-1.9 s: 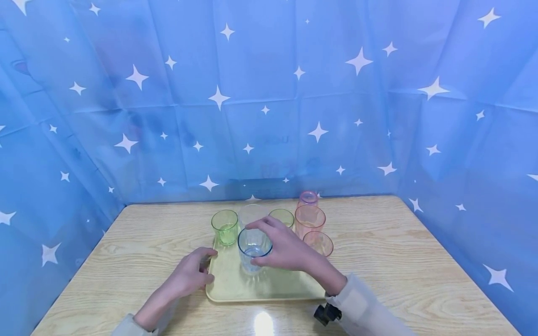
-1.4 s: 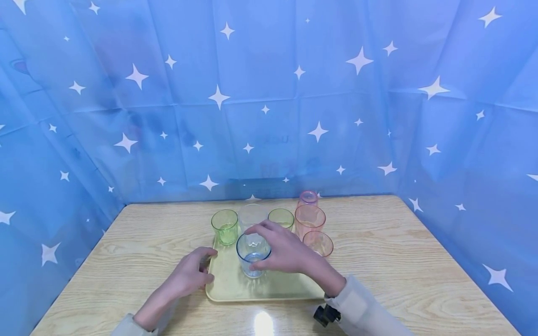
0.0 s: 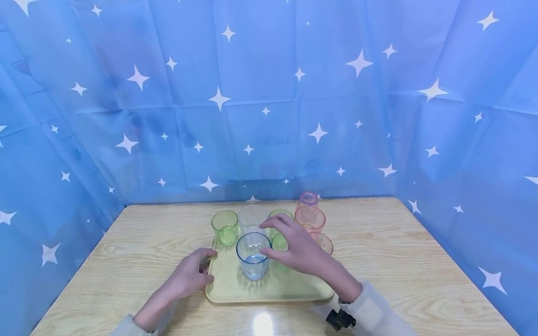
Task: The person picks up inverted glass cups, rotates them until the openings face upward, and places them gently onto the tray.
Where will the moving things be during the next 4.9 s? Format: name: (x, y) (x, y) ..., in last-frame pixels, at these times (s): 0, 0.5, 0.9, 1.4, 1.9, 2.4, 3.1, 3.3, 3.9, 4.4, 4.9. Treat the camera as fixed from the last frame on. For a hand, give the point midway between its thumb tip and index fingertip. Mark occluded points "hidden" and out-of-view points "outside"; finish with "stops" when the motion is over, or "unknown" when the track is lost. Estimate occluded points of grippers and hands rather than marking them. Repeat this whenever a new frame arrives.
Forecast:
pink glass cup: (308, 203) (308, 203) (308, 203) (308, 203) (308, 203) (308, 203) (314, 206) (316, 206) (326, 203) (327, 204) (331, 204)
right hand: (266, 240) (299, 216) (318, 200) (324, 189) (318, 190) (309, 200) (314, 202) (318, 201) (327, 196) (329, 199) (334, 199)

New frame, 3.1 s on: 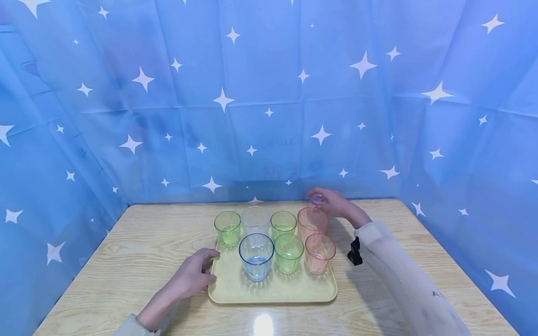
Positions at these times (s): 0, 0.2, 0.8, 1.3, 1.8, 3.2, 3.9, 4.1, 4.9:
pink glass cup: (317, 207) (320, 207) (329, 204) (331, 205) (334, 206) (340, 204) (329, 209) (322, 211) (310, 218)
right hand: (316, 203) (321, 202) (330, 198) (332, 200) (337, 201) (346, 197) (334, 202) (330, 204) (318, 212)

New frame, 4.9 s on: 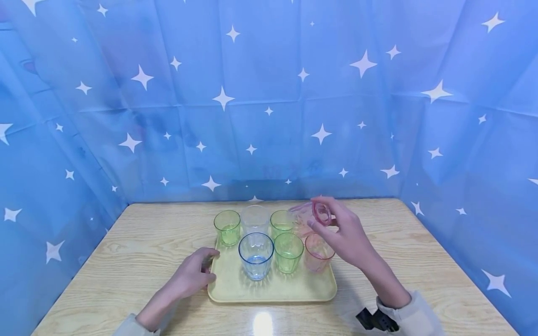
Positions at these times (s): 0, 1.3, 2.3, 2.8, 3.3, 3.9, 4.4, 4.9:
pink glass cup: (309, 217) (288, 225) (279, 231) (275, 234) (271, 239) (269, 241) (263, 236) (254, 233)
left hand: (222, 265) (223, 254) (239, 238) (257, 230) (265, 233) (265, 234) (258, 231) (249, 229)
right hand: (317, 211) (302, 223) (295, 230) (293, 234) (289, 239) (286, 241) (294, 235) (314, 230)

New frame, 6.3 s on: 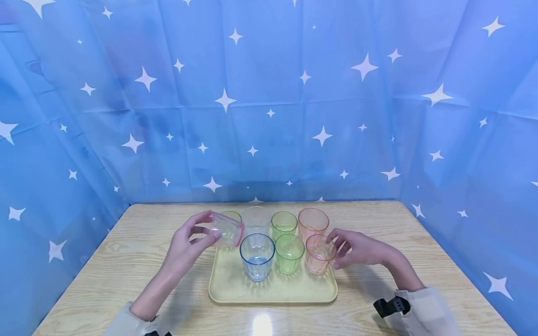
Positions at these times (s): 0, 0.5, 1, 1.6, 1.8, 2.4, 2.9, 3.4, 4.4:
pink glass cup: (225, 230) (221, 232) (219, 236) (220, 242) (220, 245) (222, 252) (224, 255) stops
left hand: (222, 223) (219, 222) (222, 227) (227, 235) (229, 238) (233, 243) (234, 248) (237, 248) (217, 225)
right hand: (338, 255) (334, 261) stops

